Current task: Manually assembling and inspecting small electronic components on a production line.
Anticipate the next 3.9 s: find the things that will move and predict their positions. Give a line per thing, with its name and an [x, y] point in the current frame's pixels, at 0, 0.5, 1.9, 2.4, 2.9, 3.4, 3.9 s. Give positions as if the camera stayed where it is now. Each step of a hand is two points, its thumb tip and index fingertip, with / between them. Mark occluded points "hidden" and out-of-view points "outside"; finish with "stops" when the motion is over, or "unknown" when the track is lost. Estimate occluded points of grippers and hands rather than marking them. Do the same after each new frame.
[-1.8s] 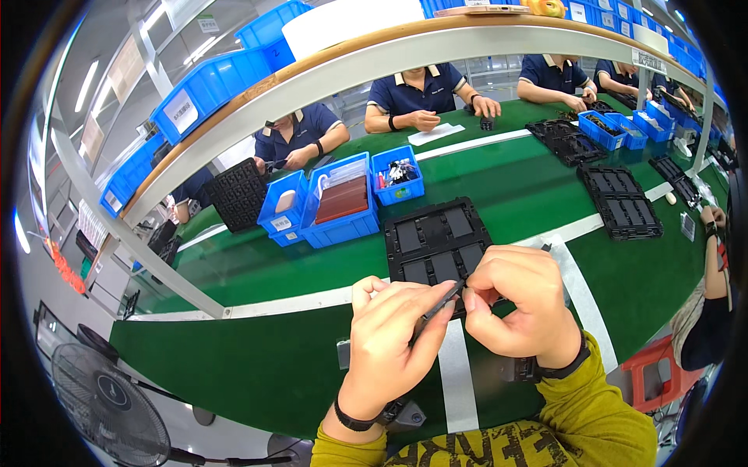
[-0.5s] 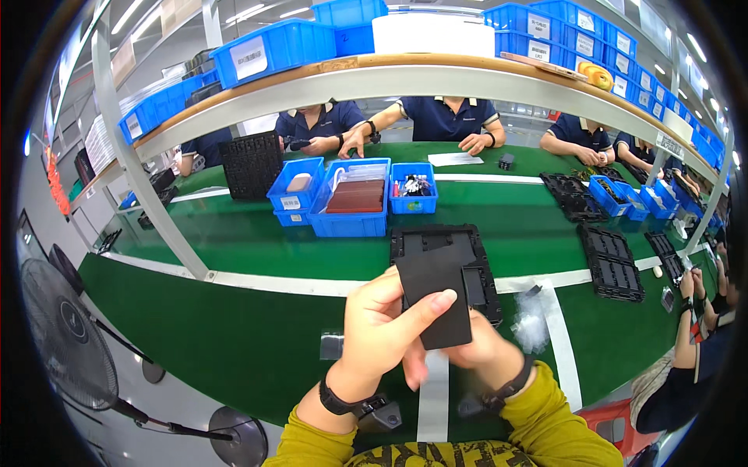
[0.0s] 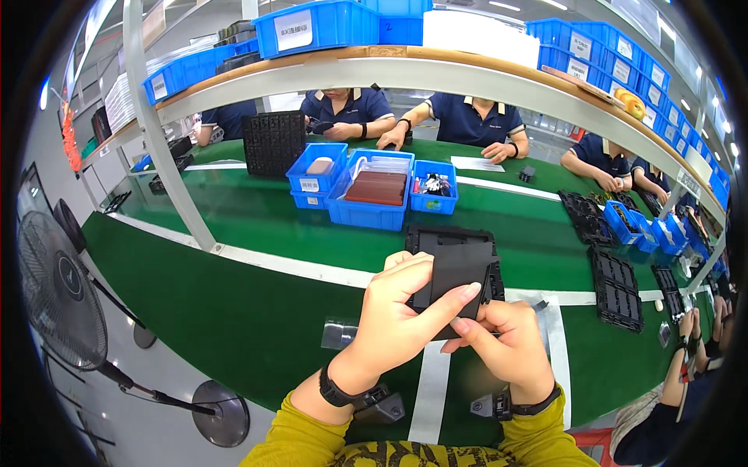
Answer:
flat black battery: [458, 288] [461, 280] [468, 287] [475, 293] [477, 311] [470, 323] [508, 298]
left hand: [469, 293]/[466, 273] [460, 274]/[467, 262] [485, 310]/[484, 286] [484, 324]/[487, 294] [471, 337]/[482, 316] [474, 348]/[473, 335] [446, 297]/[488, 272]
right hand: [455, 326]/[460, 333] [462, 318]/[459, 322] [515, 309]/[517, 302] [511, 314]/[515, 312] [504, 327]/[508, 326] [489, 306]/[495, 298] [507, 297]/[507, 300]

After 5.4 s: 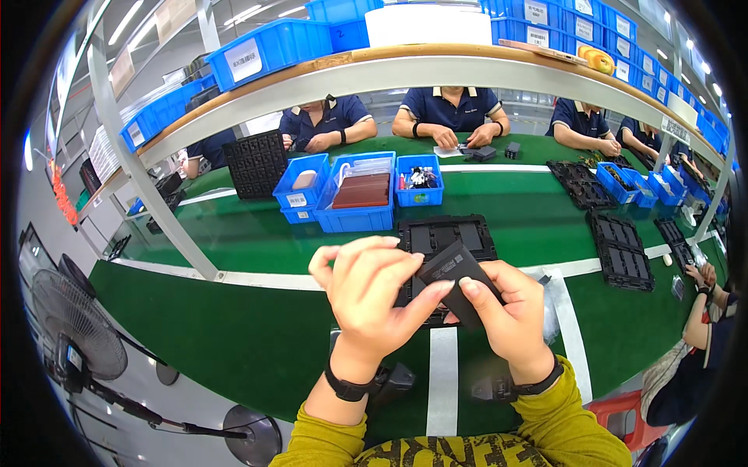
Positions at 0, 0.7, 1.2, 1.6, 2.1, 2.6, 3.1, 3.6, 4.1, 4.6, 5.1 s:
flat black battery: [460, 284] [455, 296] [473, 309] [499, 334] [452, 356] [446, 364] [452, 344] [440, 329] [393, 355] [404, 350] [410, 335]
left hand: [436, 279]/[416, 253] [464, 321]/[448, 239] [450, 289]/[441, 242] [479, 352]/[476, 264] [442, 346]/[440, 320] [433, 361]/[456, 335] [420, 352]/[394, 319] [379, 344]/[370, 310] [409, 357]/[393, 312] [406, 360]/[398, 326] [377, 370]/[346, 272]
right hand: [465, 283]/[455, 279] [458, 291]/[450, 290] [479, 303]/[471, 300] [504, 329]/[497, 321] [481, 342]/[444, 346] [452, 379]/[452, 375] [461, 358]/[447, 358] [459, 334]/[447, 341] [428, 350]/[409, 360] [428, 362]/[421, 363] [428, 350]/[435, 355]

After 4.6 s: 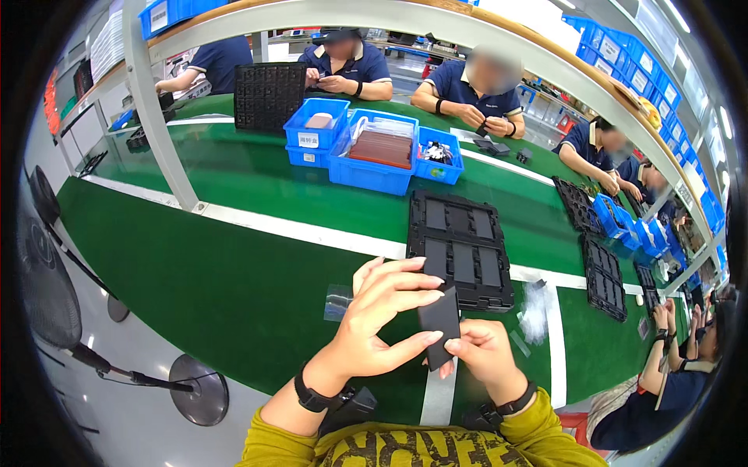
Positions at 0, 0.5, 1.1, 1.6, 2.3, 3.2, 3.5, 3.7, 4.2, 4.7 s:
flat black battery: [441, 327] [433, 311] [463, 214] stops
clear film sheet with black stickers: [340, 304] [340, 304] [340, 304] [356, 299] [452, 320] [441, 352] [433, 353] [430, 352] [420, 352] [418, 351]
left hand: [433, 338]/[436, 299] [397, 345]/[380, 227] [365, 324]/[364, 280] [362, 314]/[359, 276] [437, 343]/[450, 295] [422, 352]/[433, 321] [413, 353]/[422, 317] [413, 352]/[416, 311] [412, 355]/[400, 309] [415, 353]/[398, 309]
right hand: [447, 342]/[435, 342] [441, 329]/[446, 335] [468, 214]/[468, 215] [458, 219]/[464, 224] [450, 320]/[458, 312] [539, 305]/[541, 298] [512, 336]/[509, 326] [514, 333]/[515, 327] [526, 256]/[533, 254] [480, 238]/[498, 229]

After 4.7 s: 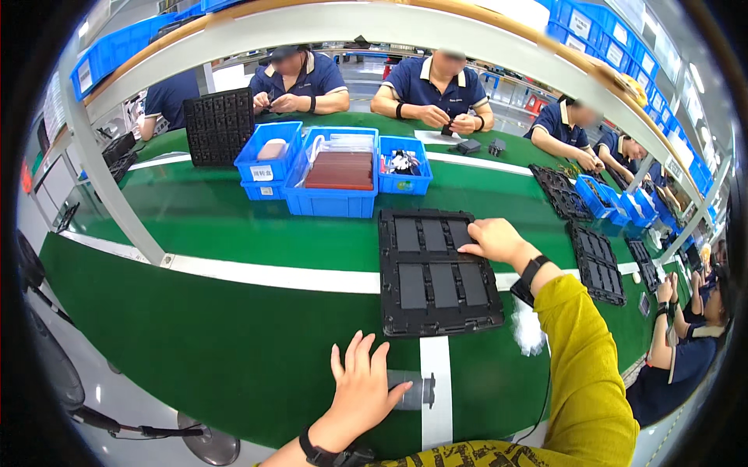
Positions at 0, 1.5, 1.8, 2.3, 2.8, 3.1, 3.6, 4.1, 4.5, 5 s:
flat black battery: [462, 235] [483, 366] [479, 362] [479, 363] [471, 376] [471, 383] [467, 386] [468, 375] [465, 378] [477, 368]
clear film sheet with black stickers: [408, 390] [430, 396] stops
left hand: [407, 385]/[382, 346] [463, 367]/[456, 320] [453, 366]/[452, 329] [460, 368]/[461, 333] [455, 378]/[463, 322] [454, 387]/[472, 347] [458, 365]/[477, 351] [461, 374]/[454, 301] [450, 365]/[466, 332] [431, 374]/[445, 342]
right hand: [461, 250]/[479, 237] [482, 365]/[496, 326] [479, 364]/[492, 327] [470, 370]/[488, 327] [468, 380]/[487, 324] [468, 386]/[489, 335] [463, 389]/[486, 343] [482, 380]/[473, 339] [495, 374]/[450, 379] [504, 366]/[458, 370]

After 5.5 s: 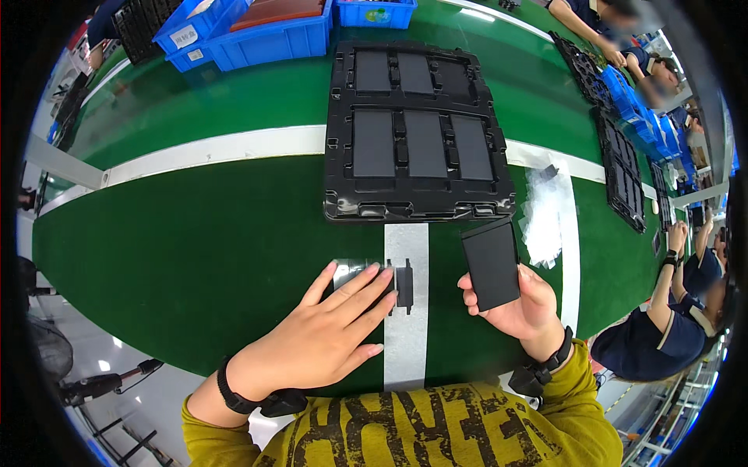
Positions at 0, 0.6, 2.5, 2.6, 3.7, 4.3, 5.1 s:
flat black battery: [492, 265] [454, 287] [447, 295] [448, 296] [446, 294] [442, 293] [446, 285]
clear film sheet with black stickers: [372, 285] hidden [366, 295] hidden hidden hidden [379, 270]
left hand: [377, 346]/[393, 293] [424, 304]/[442, 240] [369, 366]/[394, 328] unknown
right hand: [530, 272]/[471, 263] [497, 284]/[453, 289] [465, 310]/[449, 295] [466, 310]/[449, 295] [463, 310]/[446, 294] [465, 311]/[446, 292] [463, 306]/[446, 286]

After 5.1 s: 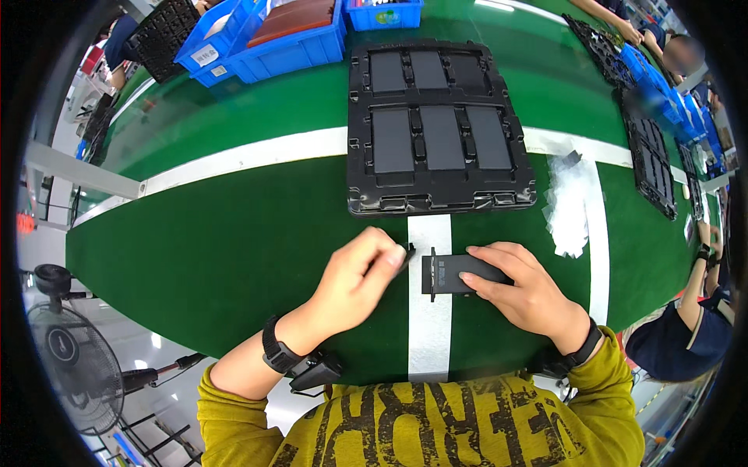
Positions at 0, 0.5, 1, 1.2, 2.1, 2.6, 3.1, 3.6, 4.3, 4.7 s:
flat black battery: [470, 274] [521, 235] [536, 184] [505, 188] [462, 242] [453, 274] [435, 326] [534, 246] [568, 224] [504, 145]
clear film sheet with black stickers: [401, 259] [398, 277] [395, 298] stops
left hand: [408, 274]/[397, 269] [525, 243]/[515, 206] [560, 206]/[557, 141] [526, 153]/[536, 92] unknown
right hand: [488, 296]/[470, 275] [561, 261]/[494, 252] [512, 288]/[498, 277] [590, 266]/[579, 249] [570, 226]/[477, 305] [533, 273]/[496, 214] [485, 276]/[465, 246] [617, 235]/[654, 200] [612, 221]/[644, 228] [591, 209]/[620, 209]

